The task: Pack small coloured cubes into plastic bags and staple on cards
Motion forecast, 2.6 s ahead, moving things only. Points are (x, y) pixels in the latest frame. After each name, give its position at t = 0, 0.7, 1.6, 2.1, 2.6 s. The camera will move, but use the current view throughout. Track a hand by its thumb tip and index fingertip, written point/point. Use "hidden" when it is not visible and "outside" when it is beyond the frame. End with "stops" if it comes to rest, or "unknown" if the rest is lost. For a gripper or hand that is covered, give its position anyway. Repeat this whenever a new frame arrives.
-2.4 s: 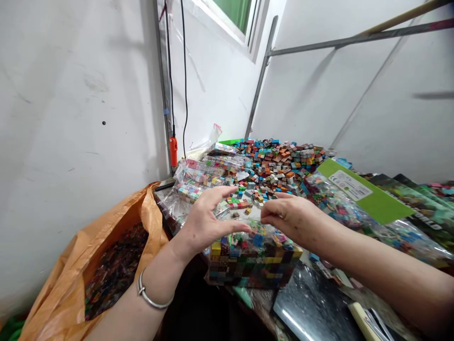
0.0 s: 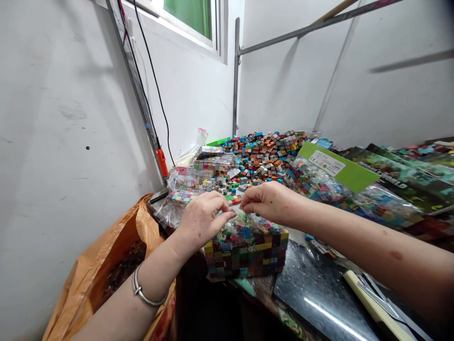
clear plastic bag of coloured cubes: (247, 246) (250, 248) (241, 249) (234, 252) (232, 263)
large cream stapler: (375, 307) (375, 307) hidden hidden (309, 243)
left hand: (234, 214)/(229, 215) (239, 219)/(240, 217) (235, 215)/(237, 220) (235, 219)/(235, 220) (235, 228)/(236, 230)

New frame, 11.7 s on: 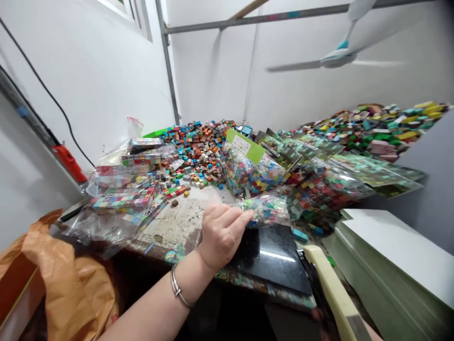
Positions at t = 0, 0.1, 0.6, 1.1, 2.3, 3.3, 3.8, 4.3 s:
clear plastic bag of coloured cubes: (257, 212) (260, 221) (254, 255) (252, 263) stops
left hand: (244, 220)/(255, 214) (248, 236)/(261, 229) (254, 300)/(266, 298) (253, 314)/(264, 312) (256, 316)/(258, 317) (255, 320)/(257, 322) (254, 321)/(258, 326) (254, 322)/(258, 325)

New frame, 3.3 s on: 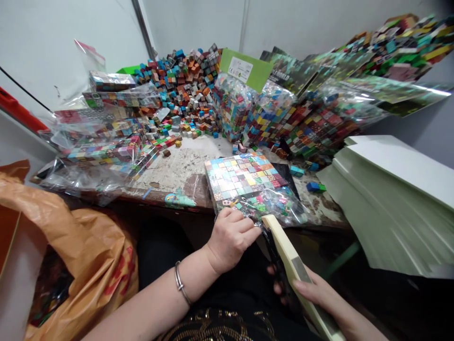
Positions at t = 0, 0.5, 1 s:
large cream stapler: (292, 270) (283, 264) (280, 261)
right hand: (293, 271)/(275, 268) (275, 276)/(269, 269) (265, 268)/(270, 276)

